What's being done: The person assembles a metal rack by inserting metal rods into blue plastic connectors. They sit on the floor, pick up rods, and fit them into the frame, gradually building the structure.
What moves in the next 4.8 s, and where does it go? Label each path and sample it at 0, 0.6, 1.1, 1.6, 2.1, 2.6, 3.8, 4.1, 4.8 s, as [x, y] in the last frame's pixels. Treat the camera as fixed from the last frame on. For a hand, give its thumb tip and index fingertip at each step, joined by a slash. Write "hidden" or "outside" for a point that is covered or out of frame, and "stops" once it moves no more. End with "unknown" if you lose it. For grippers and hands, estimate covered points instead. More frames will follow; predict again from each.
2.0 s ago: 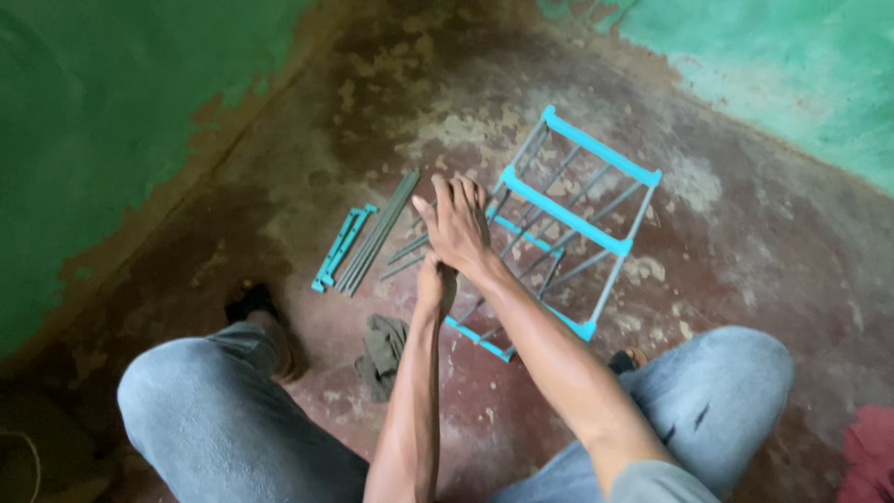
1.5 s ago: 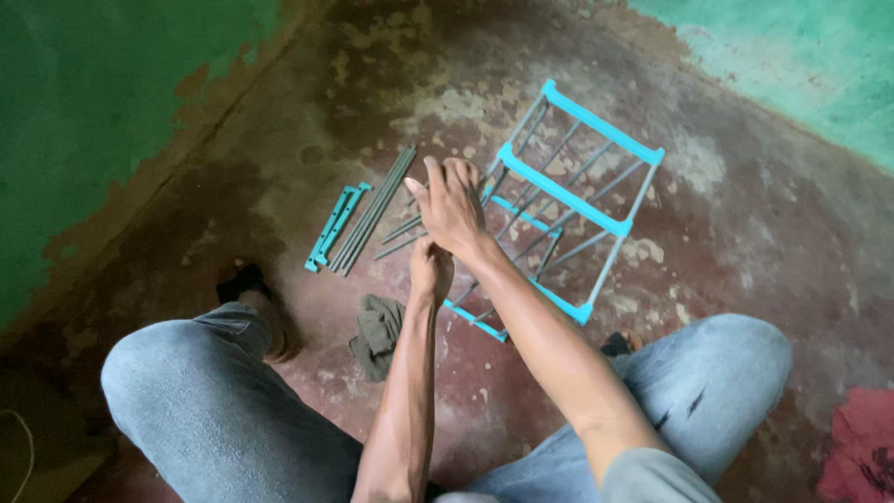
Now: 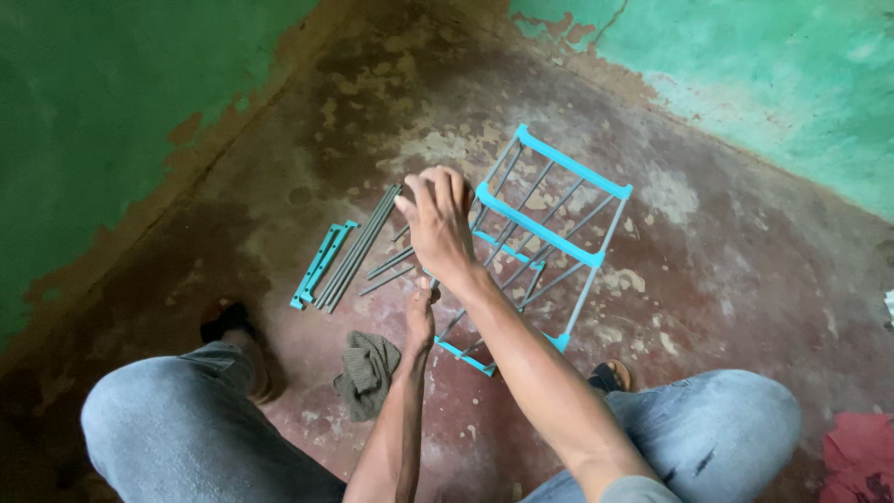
metal rack with blue plastic connectors: [525, 249] [527, 251] [523, 256] [521, 251] [518, 253] [515, 251] [503, 239] [527, 253] [541, 285]
left hand: [421, 282]/[432, 301] [423, 281]/[435, 296] [414, 256]/[438, 258] [418, 259]/[437, 260] [424, 268]/[439, 266] [408, 331]/[420, 334] [384, 265]/[403, 274] [400, 256]/[415, 268] [436, 277]/[446, 281]
right hand: [402, 206]/[412, 187] [408, 228]/[413, 226] [412, 217]/[416, 217] [380, 208]/[393, 183] [386, 221]/[399, 204] [455, 277]/[454, 252] [617, 235]/[620, 242] [633, 263]/[637, 269] [649, 254]/[653, 269]

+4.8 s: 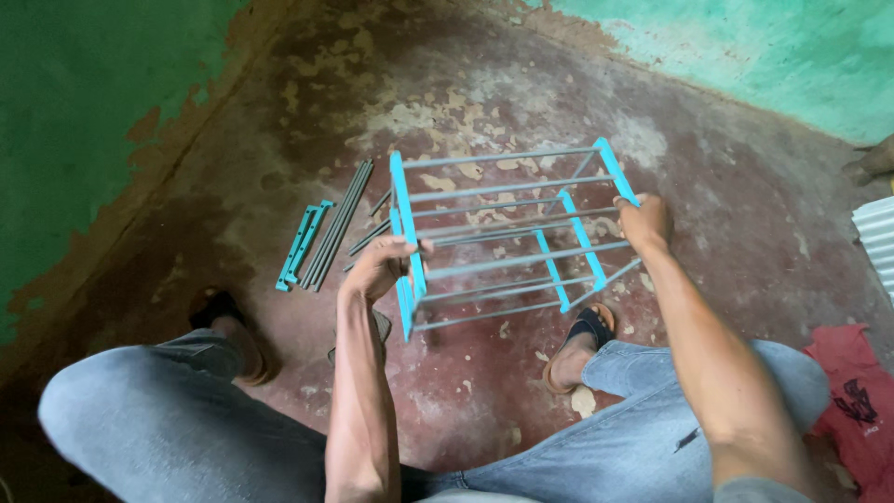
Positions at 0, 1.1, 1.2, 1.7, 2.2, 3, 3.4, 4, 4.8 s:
metal rack with blue plastic connectors: [514, 235] [493, 214] [498, 212] [510, 192] [505, 225] [505, 251] [498, 232] stops
left hand: [411, 240]/[423, 243] [516, 251]/[521, 248] [533, 259]/[540, 259] [570, 301]/[582, 312] [364, 227]/[384, 227] [397, 239]/[416, 256] [381, 226]/[393, 234] [392, 235]/[392, 221] [387, 235]/[389, 220]
right hand: [615, 199]/[620, 214] [520, 191]/[525, 184] [529, 191]/[527, 181] [527, 191]/[536, 194] [533, 198]/[533, 191] [545, 223]/[537, 213] [526, 221]/[523, 200] [447, 232]/[476, 178] [450, 238]/[474, 192]

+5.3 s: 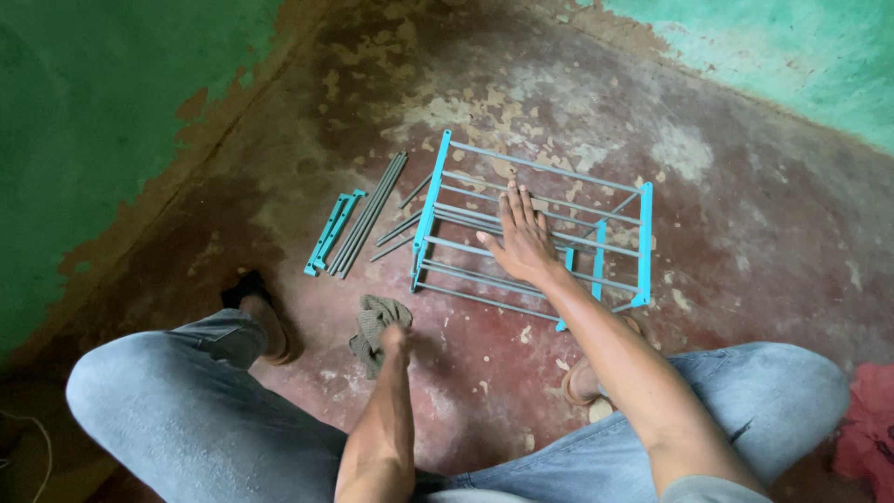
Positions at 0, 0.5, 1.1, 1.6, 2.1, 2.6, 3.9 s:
short gray metal rod: [393, 249] [393, 249] [393, 249] [393, 249] [398, 252] [376, 277] [459, 205]
left hand: [398, 306]/[407, 307] [383, 274]/[395, 269] [370, 275]/[382, 269] [378, 268]/[372, 262] [375, 276]/[373, 269] [364, 266]/[361, 264] [437, 236]/[436, 231]
right hand: [481, 236]/[506, 193] [421, 287]/[426, 282] [386, 285]/[382, 255] [381, 289]/[397, 257] [381, 293]/[394, 260] [385, 296]/[390, 261] [459, 203]/[459, 199]

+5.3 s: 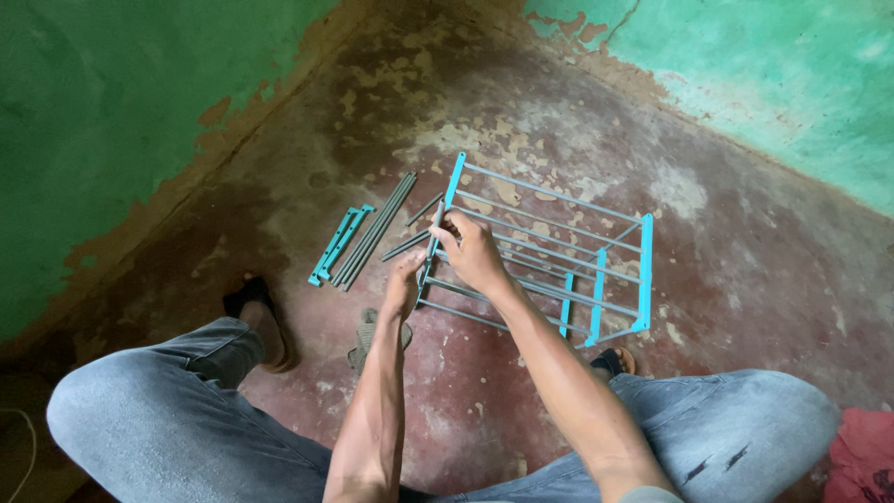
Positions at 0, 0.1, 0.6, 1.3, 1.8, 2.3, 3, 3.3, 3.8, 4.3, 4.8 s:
short gray metal rod: [434, 232] [433, 236] [432, 239] [425, 243] [414, 251] hidden hidden hidden [417, 252] [428, 246] [431, 245]
left hand: [422, 256]/[434, 258] [424, 257]/[437, 259] [422, 257]/[435, 261] [417, 255]/[432, 263] [429, 270]/[430, 269] [430, 270]/[434, 269] [427, 265]/[429, 262] [430, 260]/[428, 251] [413, 247]/[425, 274] stops
right hand: [435, 229]/[437, 222] [432, 233]/[435, 226] [429, 241]/[432, 235] [420, 245]/[427, 241] [420, 278]/[422, 264] [421, 283]/[428, 279] [416, 279]/[422, 278] [410, 270]/[416, 266] [445, 264]/[454, 258] [421, 245]/[415, 244] [423, 240]/[422, 239]

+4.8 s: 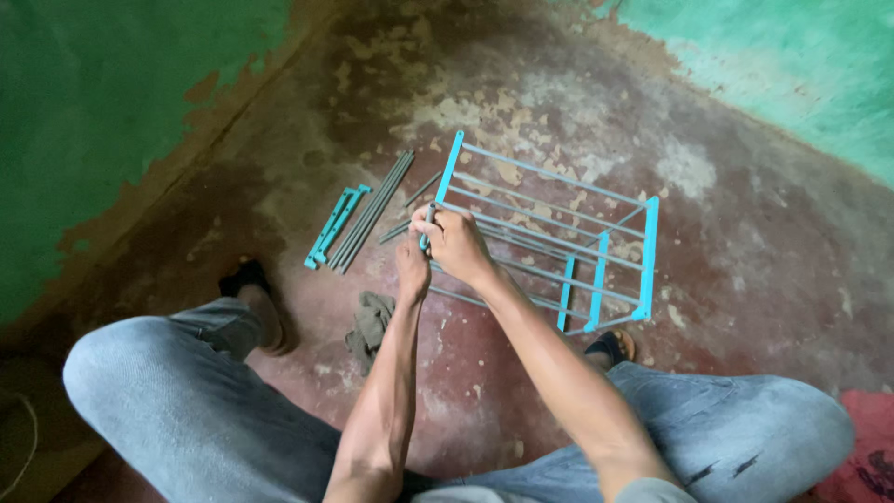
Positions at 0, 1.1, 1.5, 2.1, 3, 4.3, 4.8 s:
metal rack with blue plastic connectors: [542, 238] [503, 219] [492, 217] [533, 188] [497, 185] [522, 187] [527, 189]
short gray metal rod: [427, 226] [529, 335] [508, 344] [488, 329] [453, 287] [444, 279] [430, 266]
left hand: [413, 231]/[429, 253] [465, 189]/[457, 182] [450, 204]/[463, 217] [469, 199]/[477, 212] [438, 188]/[445, 221] [457, 200]/[475, 202] [428, 196]/[442, 201]
right hand: [419, 221]/[419, 220] [513, 337]/[512, 341] [497, 356]/[491, 363] [472, 343]/[473, 348] [456, 284]/[447, 306] [449, 267]/[436, 279] [432, 254]/[420, 263]

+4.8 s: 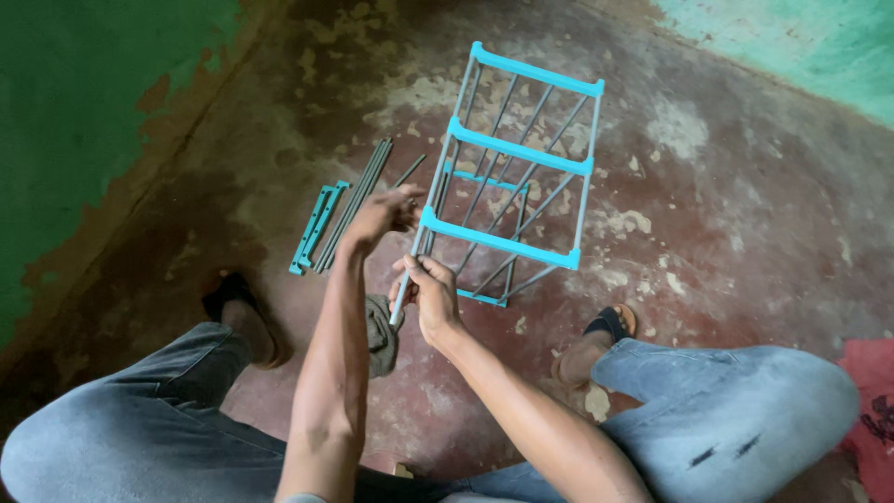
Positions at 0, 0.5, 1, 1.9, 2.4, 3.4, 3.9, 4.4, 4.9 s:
metal rack with blue plastic connectors: [511, 175] [522, 177] [522, 177] [522, 177] [522, 177] [491, 161] [504, 173] [489, 184] [504, 192]
short gray metal rod: [408, 275] [397, 251] [397, 251] [397, 251] [397, 251] [347, 208] [348, 212] [343, 226] [336, 166]
short gray metal rod: [385, 219] [385, 219] [380, 209] [370, 231] [435, 272] [526, 308] [484, 303] [441, 293] [425, 288]
left hand: [404, 193]/[420, 196] [350, 266]/[356, 267] [361, 232]/[364, 232] [397, 270]/[399, 262] [422, 286]/[428, 281] [464, 226]/[468, 224] [447, 263]/[453, 271] [430, 282]/[422, 294] [419, 288]/[414, 286]
right hand: [411, 259]/[398, 268] [399, 249]/[381, 256] [410, 257]/[395, 259] [409, 268]/[409, 254] [440, 280]/[437, 283] [496, 304]/[483, 329] [452, 301]/[440, 305] [530, 275]/[495, 254] [474, 282]/[473, 272]

